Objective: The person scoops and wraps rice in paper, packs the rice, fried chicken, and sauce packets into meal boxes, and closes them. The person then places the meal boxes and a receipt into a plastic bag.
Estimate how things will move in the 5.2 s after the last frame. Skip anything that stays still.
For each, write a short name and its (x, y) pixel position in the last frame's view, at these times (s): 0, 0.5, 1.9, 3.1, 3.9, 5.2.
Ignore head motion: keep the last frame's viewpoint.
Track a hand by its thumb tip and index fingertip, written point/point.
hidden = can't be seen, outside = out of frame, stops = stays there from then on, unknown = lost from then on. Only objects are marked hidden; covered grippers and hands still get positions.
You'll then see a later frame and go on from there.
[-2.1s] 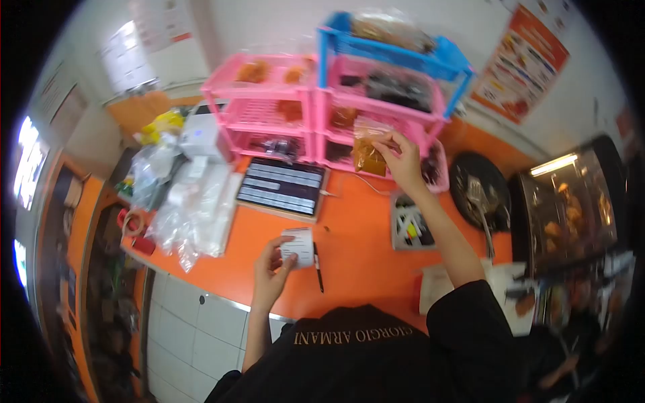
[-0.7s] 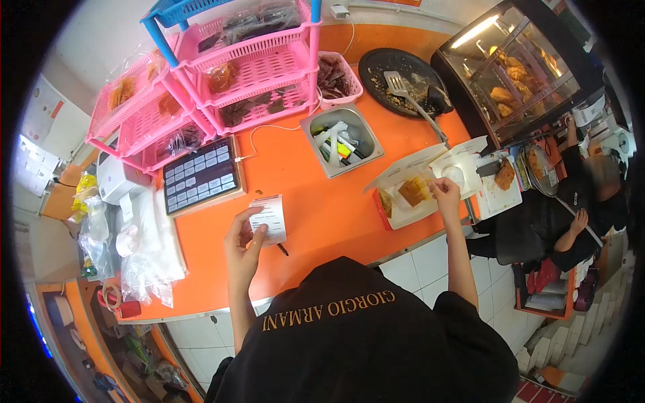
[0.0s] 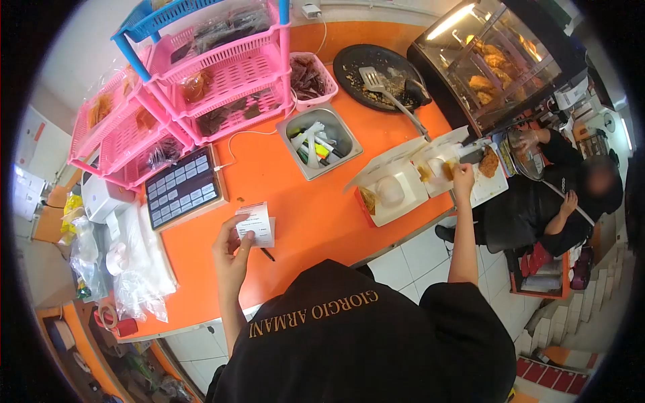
white paper receipt: (254, 225) (254, 217) (227, 250) (233, 250) stops
black pen: (266, 253) (266, 253) (256, 239) (220, 240) stops
yellow sauce packet: (368, 200) (373, 197) (387, 195) stops
yellow sauce packet: (447, 170) (424, 172) stops
left hand: (250, 233)/(245, 216) (249, 226)/(243, 210) (229, 257)/(211, 243) (246, 262)/(215, 243) (240, 261)/(209, 245) (275, 261)/(251, 252)
right hand: (458, 163)/(459, 166) (378, 190)/(382, 191) (274, 249)/(269, 233) (214, 197)/(227, 196) (230, 103)/(229, 90) (425, 179)/(428, 174)

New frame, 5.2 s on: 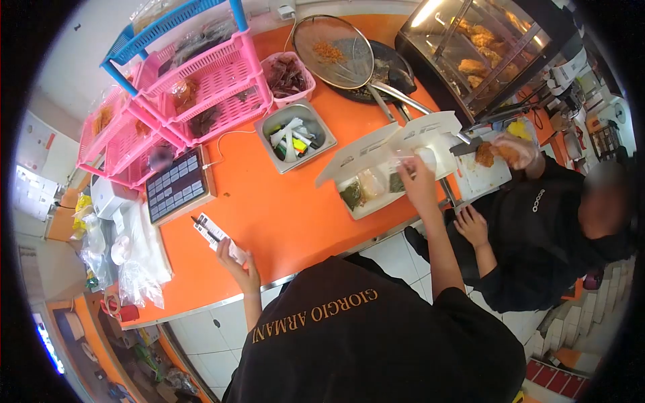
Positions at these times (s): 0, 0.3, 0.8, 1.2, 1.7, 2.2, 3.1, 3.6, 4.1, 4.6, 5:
cream and red meal box: (365, 185) (365, 185) (365, 183) (363, 183) (363, 180) (365, 181) (331, 209) (334, 209) (334, 215) (331, 214) (330, 220)
green sauce packet: (398, 178) (405, 178) (414, 177) stops
left hand: (248, 250)/(225, 241) (298, 233)/(285, 218) (349, 205)/(338, 191) (346, 204)/(334, 192) (345, 205)/(336, 198) (345, 205)/(336, 198) (306, 236)/(298, 230) (319, 229)/(298, 219) (296, 234)/(293, 210) (303, 238)/(300, 213) (304, 228)/(295, 209)
right hand: (399, 168)/(404, 161) (402, 162)/(413, 149) (423, 211)/(428, 207) (411, 238)/(418, 230) (413, 244)/(421, 237) (406, 255)/(412, 245) (370, 211)/(371, 210) (377, 191)/(380, 173) (369, 203)/(355, 184) (361, 216)/(352, 192) (358, 207)/(351, 190)

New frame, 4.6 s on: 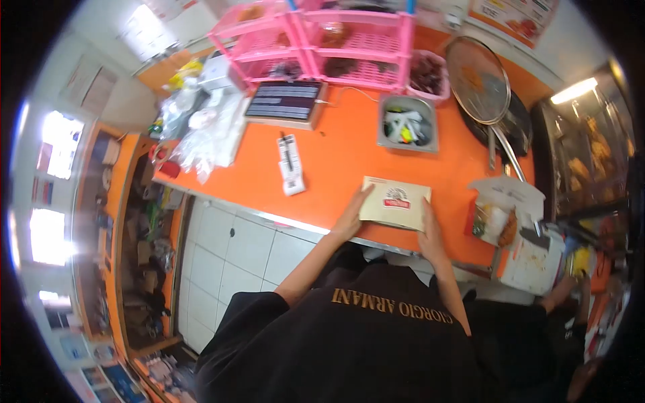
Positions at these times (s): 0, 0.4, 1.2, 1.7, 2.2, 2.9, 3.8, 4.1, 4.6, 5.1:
cream and red meal box: (395, 204) (396, 205) (391, 209) (392, 203) (390, 203) (376, 181) stops
cream and red meal box: (496, 218) (496, 218) (496, 218) (496, 218) (496, 218) (441, 227) (452, 233) stops
left hand: (360, 208)/(372, 186) (367, 199)/(370, 180) (374, 230)/(392, 213) (373, 221)/(393, 209) (372, 228)/(390, 210) (432, 204)/(439, 177) (443, 225)/(452, 210) (452, 222)/(456, 206) (437, 247)/(456, 215) (428, 244)/(450, 241)
right hand: (417, 225)/(424, 199) (420, 213)/(424, 196) (408, 236)/(404, 213) unknown

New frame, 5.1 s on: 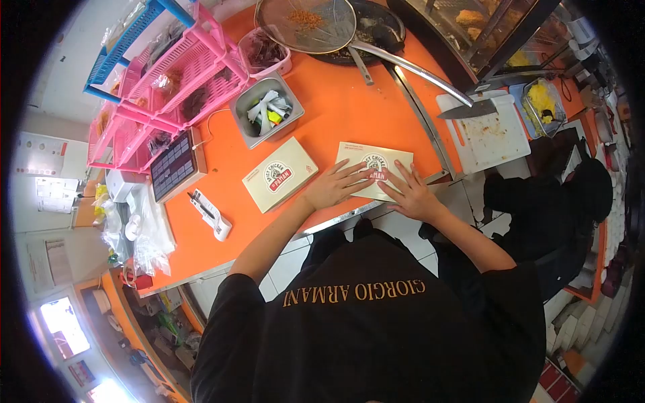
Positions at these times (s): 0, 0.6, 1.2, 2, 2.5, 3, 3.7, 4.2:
cream and red meal box: (374, 171) (374, 166) (372, 165) (373, 166) (366, 153) (268, 174) (247, 185) (247, 185)
clear plastic bag: hidden hidden hidden hidden hidden (133, 264) (135, 263) (122, 279)
left hand: (354, 198)/(373, 180) (354, 191)/(369, 173) (355, 187)/(371, 171) (351, 191)/(369, 175) (343, 210)/(346, 186) (158, 268)/(147, 261) (126, 253)/(126, 253) (125, 279)/(132, 267)
right hand: (393, 202)/(380, 183) (390, 198)/(380, 180) (389, 197)/(384, 176) (398, 199)/(391, 183) (371, 182)/(372, 145) (291, 194)/(265, 164) (152, 261)/(147, 255) (140, 293)/(130, 283)

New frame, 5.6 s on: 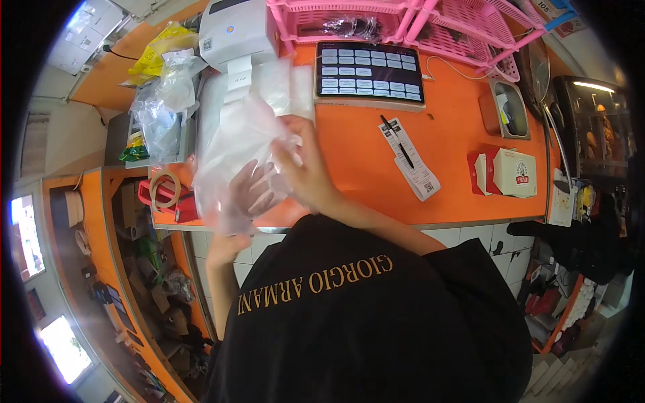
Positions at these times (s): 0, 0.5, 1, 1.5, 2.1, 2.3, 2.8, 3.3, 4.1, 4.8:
clear plastic bag: (242, 166) (248, 195) (258, 189) (281, 181) (276, 208) (246, 182) (280, 202) (311, 203) (400, 178) (342, 195)
left hand: (247, 229)/(252, 162) (185, 209)/(191, 191) (184, 215)/(182, 206) (222, 210)/(217, 202) (277, 209)/(269, 192) (177, 223)/(169, 219) (267, 229)/(253, 209) (224, 211)/(215, 193) (344, 216)/(330, 170) (302, 238)/(297, 199)
right hand: (274, 145)/(280, 127) (308, 150)/(288, 158) (316, 151)/(312, 149) (331, 151)/(328, 148) (260, 222)/(263, 207) (372, 127)/(370, 119) (306, 191)/(295, 185) (392, 147)/(385, 136) (464, 176)/(461, 151) (503, 198)/(503, 145)

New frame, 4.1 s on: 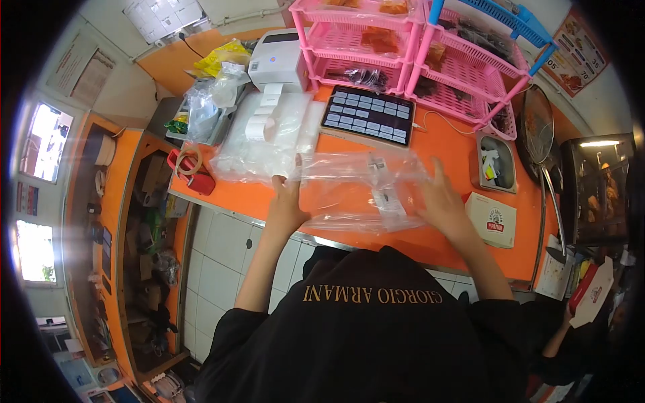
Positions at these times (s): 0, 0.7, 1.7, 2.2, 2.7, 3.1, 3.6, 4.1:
cream and red meal box: (467, 201) (467, 201) (467, 201) (465, 213) (293, 207) (309, 198) (270, 192) (266, 183)
cream and red meal box: (492, 220) (455, 201) (314, 175) (314, 175) (314, 175) (314, 175) hidden hidden
clear plastic bag: (358, 191) (320, 206) (313, 209) (317, 209) (314, 213) (313, 202) (265, 190) (242, 170)
left hand: (305, 209)/(302, 169) (274, 227)/(280, 194) (269, 227)/(262, 183) (277, 231)/(266, 184) (272, 230)/(256, 185) (263, 225)/(247, 179) (152, 190)/(151, 149) (175, 120)/(177, 112)
right hand: (416, 199)/(415, 177) (456, 228)/(455, 173) (372, 222)/(356, 180) (468, 236)/(459, 195) (308, 230)/(279, 187) (309, 216)/(279, 188) (338, 146)/(332, 114) (222, 92)/(215, 84)

